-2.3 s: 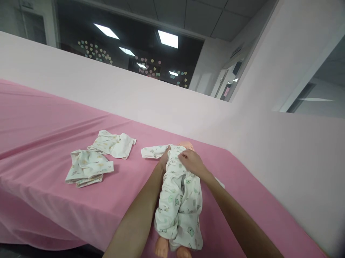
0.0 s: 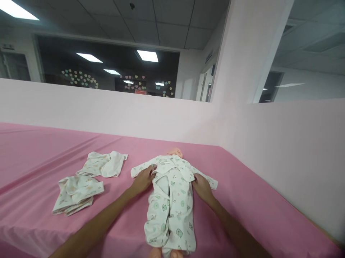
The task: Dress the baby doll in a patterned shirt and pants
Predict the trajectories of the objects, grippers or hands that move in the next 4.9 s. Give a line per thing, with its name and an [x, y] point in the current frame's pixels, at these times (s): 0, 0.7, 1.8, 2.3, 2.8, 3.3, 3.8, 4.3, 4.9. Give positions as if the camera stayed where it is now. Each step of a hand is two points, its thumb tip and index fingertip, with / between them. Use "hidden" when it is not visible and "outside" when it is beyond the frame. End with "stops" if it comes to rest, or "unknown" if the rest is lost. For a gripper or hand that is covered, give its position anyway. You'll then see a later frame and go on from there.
white patterned baby shirt: [173, 166] [173, 164] [173, 173] stops
left hand: [155, 172]/[152, 176] [156, 169]/[155, 173] [152, 193]/[152, 198] [158, 164]/[155, 171] [156, 169]/[158, 171] [157, 170]/[158, 168] stops
right hand: [194, 178]/[193, 181] [188, 174]/[185, 176] [192, 196]/[195, 204] [191, 172]/[188, 178] stops

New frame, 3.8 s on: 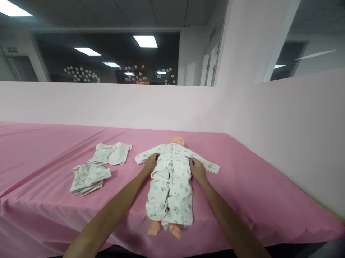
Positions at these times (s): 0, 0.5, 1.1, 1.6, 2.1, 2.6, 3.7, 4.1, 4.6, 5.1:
left hand: [159, 157]/[161, 156] [160, 157]/[161, 156] [160, 158]/[162, 156] [160, 158]/[161, 156] [160, 158]/[161, 156] [160, 158]/[161, 155] [159, 158]/[161, 156] [160, 158]/[162, 156] [160, 158]/[162, 156] [163, 146]/[164, 150]

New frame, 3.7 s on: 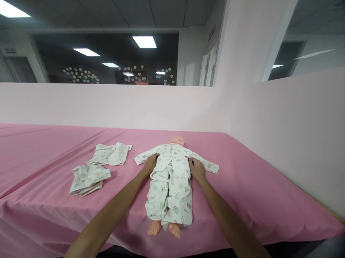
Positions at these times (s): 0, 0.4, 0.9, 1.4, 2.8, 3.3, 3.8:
left hand: [159, 158]/[161, 156] [159, 158]/[161, 156] [159, 158]/[161, 156] [162, 146]/[164, 150] [178, 149]/[176, 148] unknown

